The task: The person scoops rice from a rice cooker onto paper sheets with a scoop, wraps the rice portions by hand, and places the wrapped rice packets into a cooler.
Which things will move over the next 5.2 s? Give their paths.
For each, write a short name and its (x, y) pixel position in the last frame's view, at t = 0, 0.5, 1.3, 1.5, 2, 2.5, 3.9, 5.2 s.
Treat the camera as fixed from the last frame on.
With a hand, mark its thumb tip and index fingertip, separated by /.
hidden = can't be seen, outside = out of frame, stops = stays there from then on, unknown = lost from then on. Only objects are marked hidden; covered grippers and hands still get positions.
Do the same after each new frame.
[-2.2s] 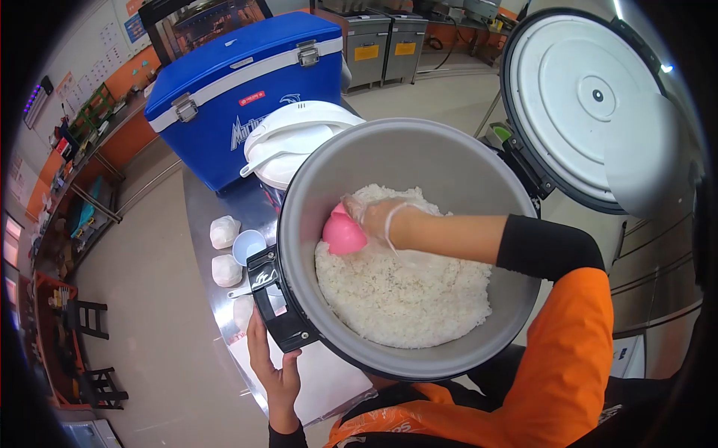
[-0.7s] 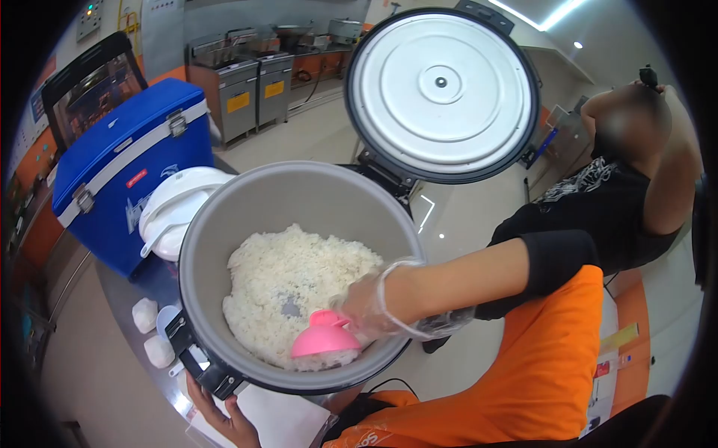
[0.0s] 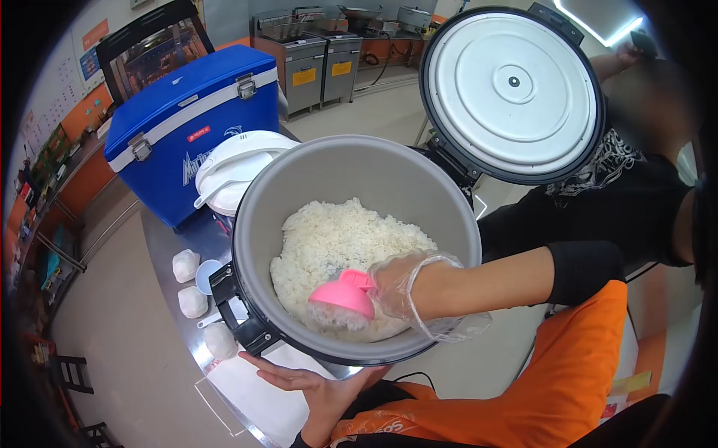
pink rice scoop: (346, 295) (366, 314) (344, 275) (355, 235) (339, 242) (300, 369) (279, 380) hidden
left hand: (366, 362)/(273, 363) (365, 363)/(251, 366) (357, 376)/(242, 378) (298, 383)/(228, 390) (290, 413)/(254, 400) (296, 427)/(260, 416) (294, 429)/(251, 419) (309, 435)/(306, 431)
right hand: (382, 298)/(394, 290) (398, 316)/(406, 302) (362, 291)/(372, 298) (368, 264)/(372, 281) (354, 297)/(353, 311) (306, 445)/(309, 444) (288, 412)/(273, 391) (268, 351)/(251, 311)

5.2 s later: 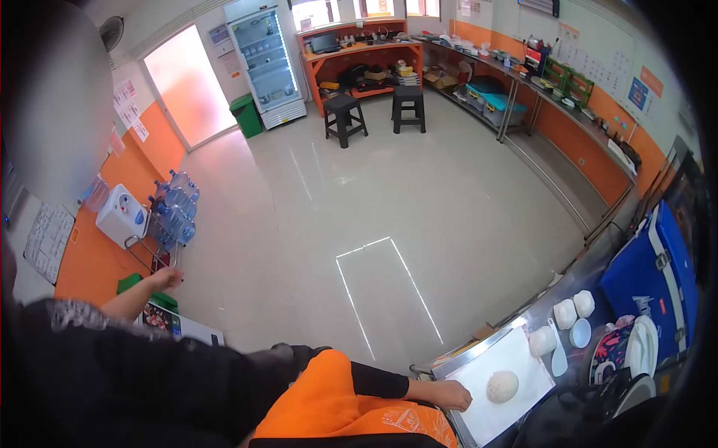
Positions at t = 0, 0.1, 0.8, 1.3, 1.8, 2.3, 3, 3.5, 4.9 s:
left hand: (455, 411)/(458, 408) (456, 411)/(460, 408) (465, 407)/(470, 407) (479, 408)/(480, 404) (499, 366)/(494, 364) (504, 372)/(506, 358) (483, 371)/(482, 353) (491, 358)/(496, 334) (514, 376)/(524, 376)
right hand: (615, 419)/(630, 408) (617, 421)/(633, 409) (489, 434)/(498, 425) (482, 426)/(488, 421) (519, 403)/(516, 403) (517, 395)/(518, 397) (497, 400)/(503, 395) (491, 402)/(500, 393) (483, 402)/(504, 388)

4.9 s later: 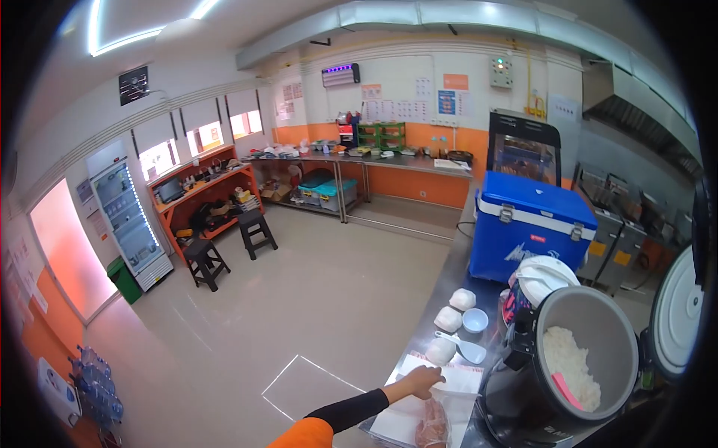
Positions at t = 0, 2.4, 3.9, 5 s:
white paper rice wrapper: (435, 405) (456, 402) (423, 406) (434, 395)
left hand: (429, 390)/(438, 384) (438, 421)/(443, 412) (397, 408)/(405, 401) (417, 391)/(432, 388)
right hand: (419, 423)/(428, 403) (436, 390)/(442, 385) (440, 424)/(440, 418) (447, 413)/(450, 404)

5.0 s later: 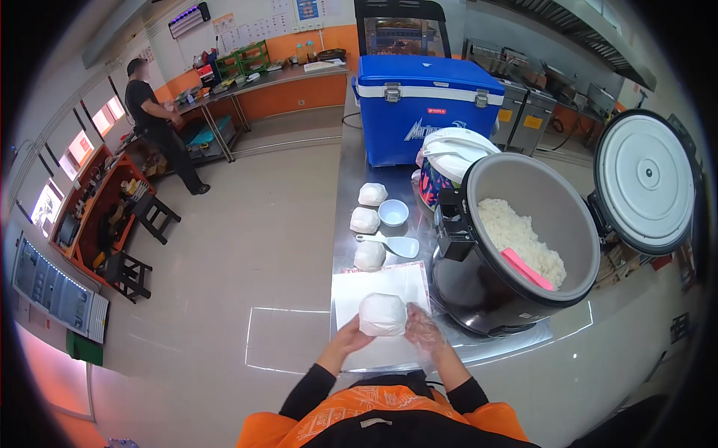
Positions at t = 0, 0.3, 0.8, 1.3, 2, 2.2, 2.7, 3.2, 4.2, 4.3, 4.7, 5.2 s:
pink rice scoop: (525, 269) (525, 269) (525, 269) (525, 269) (525, 269) (525, 269) (525, 269) (505, 265) (491, 249) (493, 249) (494, 265) (488, 257)
white paper rice wrapper: (383, 315) (370, 325) (360, 339) (367, 338) (342, 251) (349, 235) (376, 225) stops
white rice paddle: (393, 243) (393, 243) (393, 243) (393, 243) (388, 236) (400, 228) (422, 226) stops
left hand: (363, 315)/(378, 305) (350, 323)/(366, 315) (341, 337)/(353, 332) (357, 341)/(353, 329) (344, 246)/(336, 249) (353, 227)/(339, 235) (379, 217)/(356, 222) (455, 238)/(432, 201) (459, 254)/(427, 223) (459, 253)/(427, 221) (463, 250)/(425, 218) (465, 248)/(427, 217)
right hand: (406, 328)/(405, 316) (388, 333)/(389, 324) (361, 335)/(368, 321) (364, 333)/(370, 320) (392, 237)/(390, 229) (407, 228)/(409, 221) (424, 306)/(416, 284) (516, 260)/(520, 240) (509, 260)/(514, 257) (510, 259)/(515, 256) (521, 270)/(522, 266) (525, 282)/(530, 276)

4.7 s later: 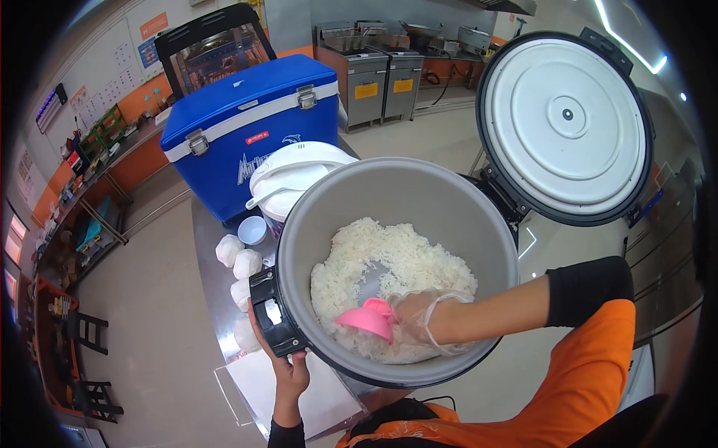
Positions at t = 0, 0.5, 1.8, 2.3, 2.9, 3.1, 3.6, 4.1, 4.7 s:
pink rice scoop: (369, 319) (351, 325) (301, 399) (288, 395) (280, 394) (303, 394) (393, 319) (399, 322) (399, 322)
white paper rice wrapper: (305, 395) (305, 395) (305, 395) (305, 395) (305, 395) (305, 395) (288, 391) (291, 385) (294, 381)
left hand: (302, 350)/(251, 317) (302, 350)/(251, 317) (303, 444)/(295, 433) (299, 445)/(299, 437) (296, 445)/(293, 442) (296, 445)/(293, 444) (293, 444)/(290, 441) (271, 427)/(268, 424) (262, 399)/(250, 397)
right hand: (400, 331)/(403, 316) (400, 366)/(408, 348) (311, 423)/(308, 415) (299, 414)/(292, 392) (292, 415)/(280, 392) (313, 439)/(301, 418) (390, 325)/(398, 307) (318, 407)/(321, 402) (296, 373)/(302, 366)

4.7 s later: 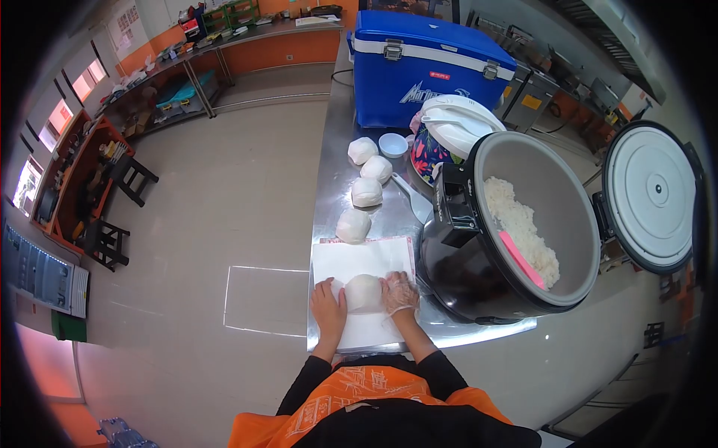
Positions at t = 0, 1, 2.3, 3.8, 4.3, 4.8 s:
left hand: (341, 290)/(330, 282) (330, 272)/(324, 251) (359, 311)/(363, 304) (335, 314)/(337, 306) (340, 303)/(336, 299) (343, 298)/(342, 282)
right hand: (383, 280)/(389, 278) (366, 314)/(362, 301) (377, 310)/(380, 306) (390, 310)/(380, 303) (385, 304)/(382, 301) (376, 295)/(373, 280)

